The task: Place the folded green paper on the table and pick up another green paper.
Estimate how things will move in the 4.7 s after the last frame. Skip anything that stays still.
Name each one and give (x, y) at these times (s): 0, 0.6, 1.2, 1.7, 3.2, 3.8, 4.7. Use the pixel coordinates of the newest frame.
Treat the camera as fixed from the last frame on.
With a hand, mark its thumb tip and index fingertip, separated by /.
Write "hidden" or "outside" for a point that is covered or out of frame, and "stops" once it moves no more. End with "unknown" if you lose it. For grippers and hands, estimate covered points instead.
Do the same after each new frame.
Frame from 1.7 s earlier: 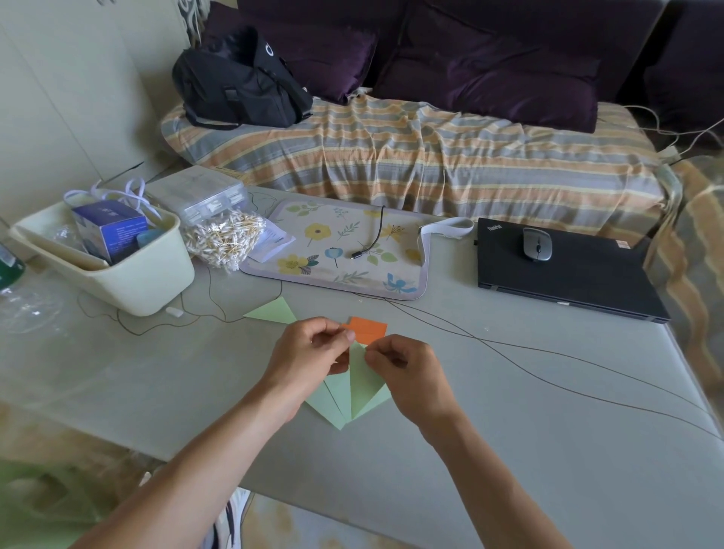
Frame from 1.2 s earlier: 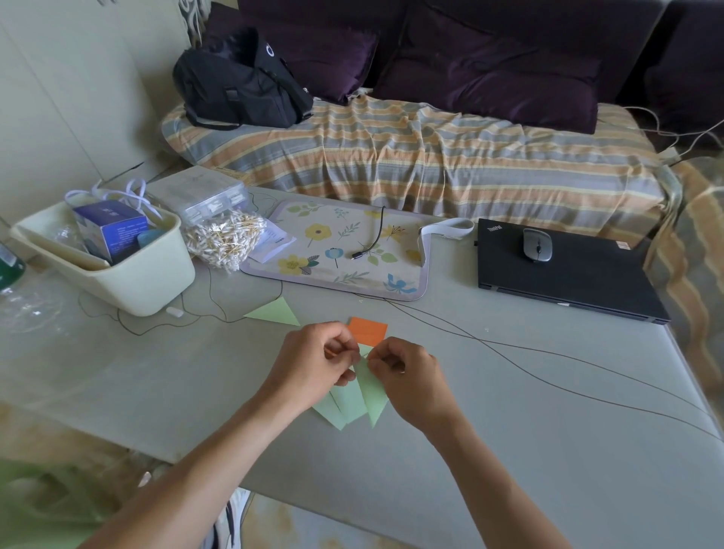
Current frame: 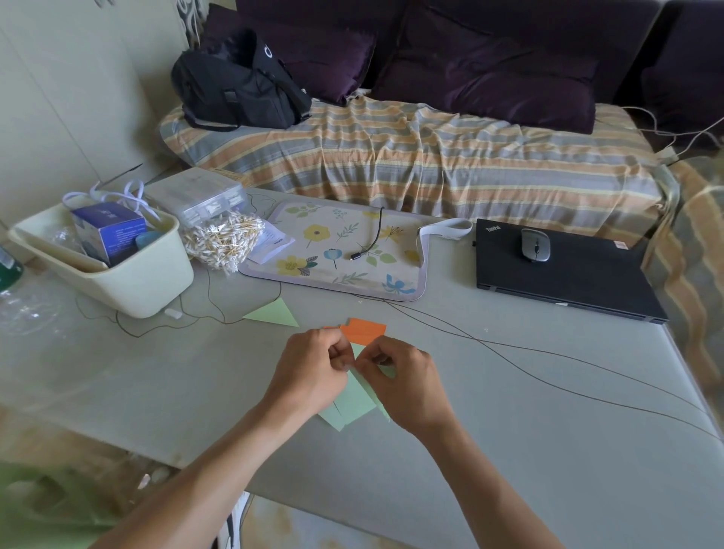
folded green paper triangle: (369, 385) (372, 383) (371, 382) (367, 381) (358, 369) (364, 384) (362, 381)
left hand: (332, 362)/(346, 367) (354, 358)/(354, 366) (347, 353)/(351, 363) (348, 352)/(352, 362) (351, 332)/(350, 347) (357, 347)/(359, 349) (358, 341)/(358, 353)

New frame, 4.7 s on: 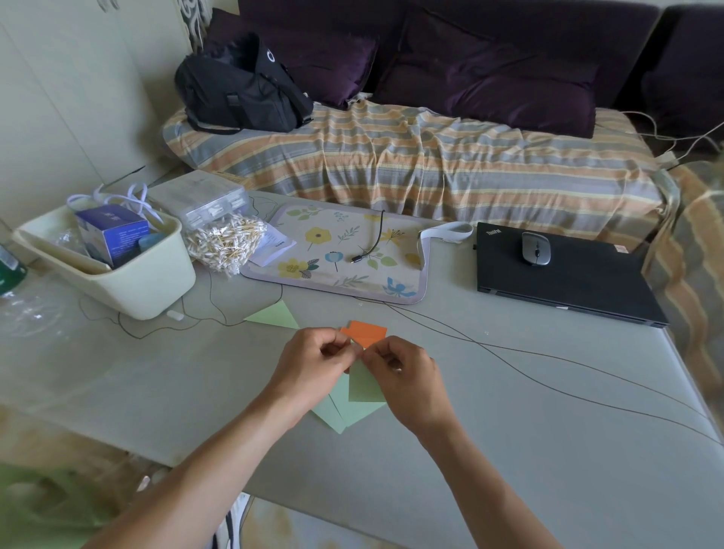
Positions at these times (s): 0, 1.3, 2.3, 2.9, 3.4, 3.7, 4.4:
folded green paper triangle: (363, 384) (355, 362) (348, 353) (345, 347) (341, 345) (337, 341) (348, 356)
left hand: (359, 344)/(359, 355) (367, 346)/(348, 362) (355, 336)/(351, 350) (358, 343)/(359, 353) (353, 338)/(351, 350) (346, 330)/(345, 347) (357, 342)/(355, 351)

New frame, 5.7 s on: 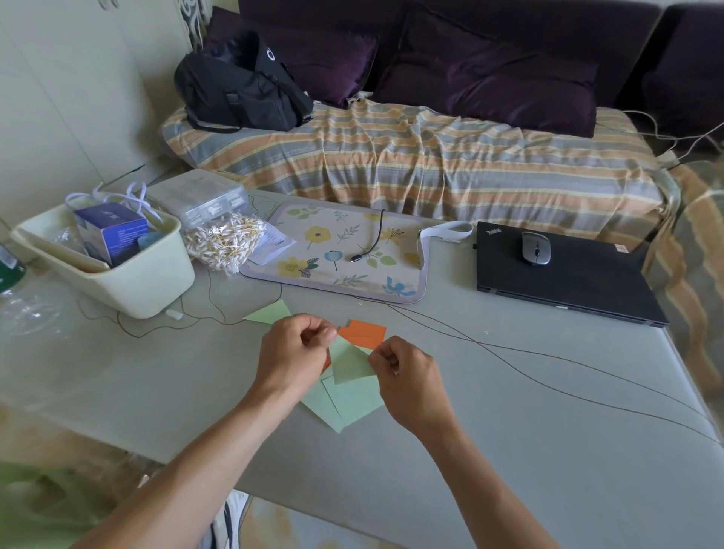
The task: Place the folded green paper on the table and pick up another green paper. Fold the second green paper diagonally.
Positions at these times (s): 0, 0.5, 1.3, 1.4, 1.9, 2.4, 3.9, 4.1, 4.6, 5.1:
folded green paper triangle: (348, 362) (356, 375) (346, 380) (348, 379) (353, 373) (345, 371) (270, 314) stops
green square paper sheet: (353, 396) (353, 396) (353, 396) (353, 396) (353, 396) (353, 396) (353, 396) (346, 379) (356, 373) (353, 394)
left hand: (329, 329)/(334, 335) (351, 354)/(348, 358) (350, 357)/(349, 361) (352, 357)/(353, 360) (346, 353)/(351, 358) (347, 352)/(345, 353) (304, 384)/(308, 365) (339, 395)/(322, 362) (348, 395)/(325, 363) (340, 362)/(343, 362)
right hand: (382, 356)/(376, 367) (370, 361)/(374, 344) (361, 360)/(365, 364) (364, 359)/(367, 366) (369, 356)/(371, 364) (373, 359)/(368, 365) (340, 357)/(336, 345) (342, 382)/(350, 353) (350, 386)/(384, 350) (363, 370)/(367, 359)

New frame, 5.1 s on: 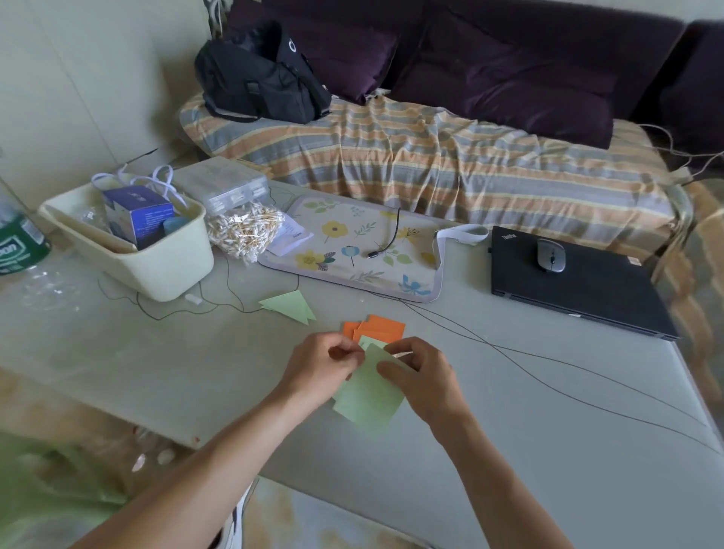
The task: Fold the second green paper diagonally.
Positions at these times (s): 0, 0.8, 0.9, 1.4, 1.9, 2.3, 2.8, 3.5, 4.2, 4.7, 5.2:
green square paper sheet: (370, 387) (372, 391) (371, 393) (372, 390) (368, 385) (368, 381) (365, 380) (368, 380) (372, 376) (362, 357) (356, 354)
left hand: (360, 355)/(363, 356) (352, 354)/(362, 362) (362, 347)/(368, 363) (377, 368)/(373, 345) (387, 375)/(391, 351) (389, 352)/(389, 339) (376, 351)/(386, 334) (371, 358)/(386, 334) (373, 361)/(384, 334) (366, 339)/(372, 330) (374, 335)/(377, 327)
right hand: (382, 365)/(386, 355) (393, 391)/(388, 380) (390, 396)/(389, 381) (399, 369)/(399, 362) (389, 361)/(383, 362) (382, 355)/(380, 365) (381, 353)/(373, 356) (393, 341)/(385, 350) (405, 332)/(407, 346) (391, 348)/(390, 355) (390, 349)/(391, 351)

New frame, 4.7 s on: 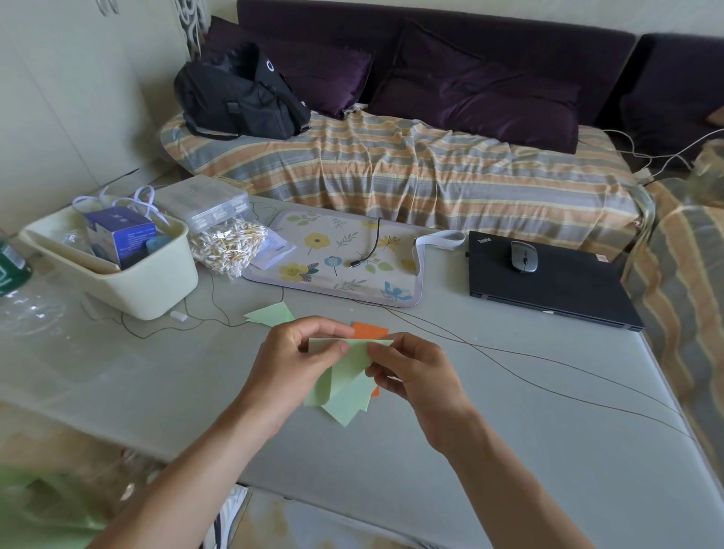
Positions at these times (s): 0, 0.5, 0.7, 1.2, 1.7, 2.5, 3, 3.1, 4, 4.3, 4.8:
green square paper sheet: (345, 362) (339, 360) (340, 359) (347, 349) (348, 347) (349, 386) (357, 380) (356, 381) (357, 375) stops
left hand: (346, 343)/(352, 335) (353, 339)/(356, 331) (354, 337)/(356, 327) (353, 333)/(356, 327) (353, 332)/(358, 329) (362, 364)/(360, 362) (360, 353)/(361, 354) (361, 351)/(362, 352) (356, 346)/(359, 347) (353, 351)/(357, 352) (352, 343)/(354, 341)
right hand: (371, 351)/(370, 358) (369, 352)/(371, 354) (371, 350)/(372, 356) (380, 344)/(378, 347) (384, 341)/(380, 345) (384, 358)/(381, 363) (395, 345)/(388, 348) (396, 343)/(389, 347) (378, 342)/(372, 350) (377, 345)/(377, 354) (370, 349)/(368, 359)

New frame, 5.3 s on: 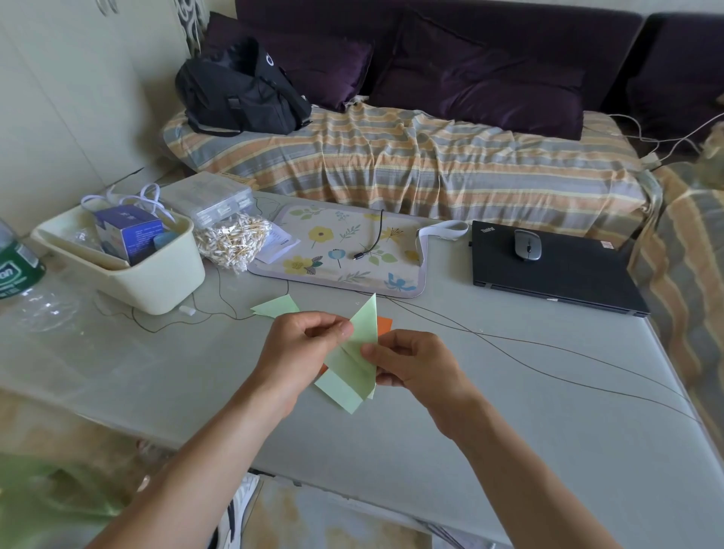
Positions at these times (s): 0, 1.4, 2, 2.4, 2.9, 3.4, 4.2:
green square paper sheet: (356, 350) (366, 396) (361, 351) (360, 347) (364, 360) (368, 367) (368, 368)
left hand: (349, 324)/(350, 325) (360, 365)/(359, 368) (342, 333)/(341, 330) (339, 334)/(342, 330) (345, 330)/(346, 332) (356, 338)/(353, 329) (360, 338)/(363, 342)
right hand: (363, 350)/(364, 357) (370, 353)/(371, 343) (375, 358)/(377, 347) (378, 351)/(368, 335) (383, 353)/(362, 348) (369, 346)/(367, 361) (364, 347)/(368, 361)

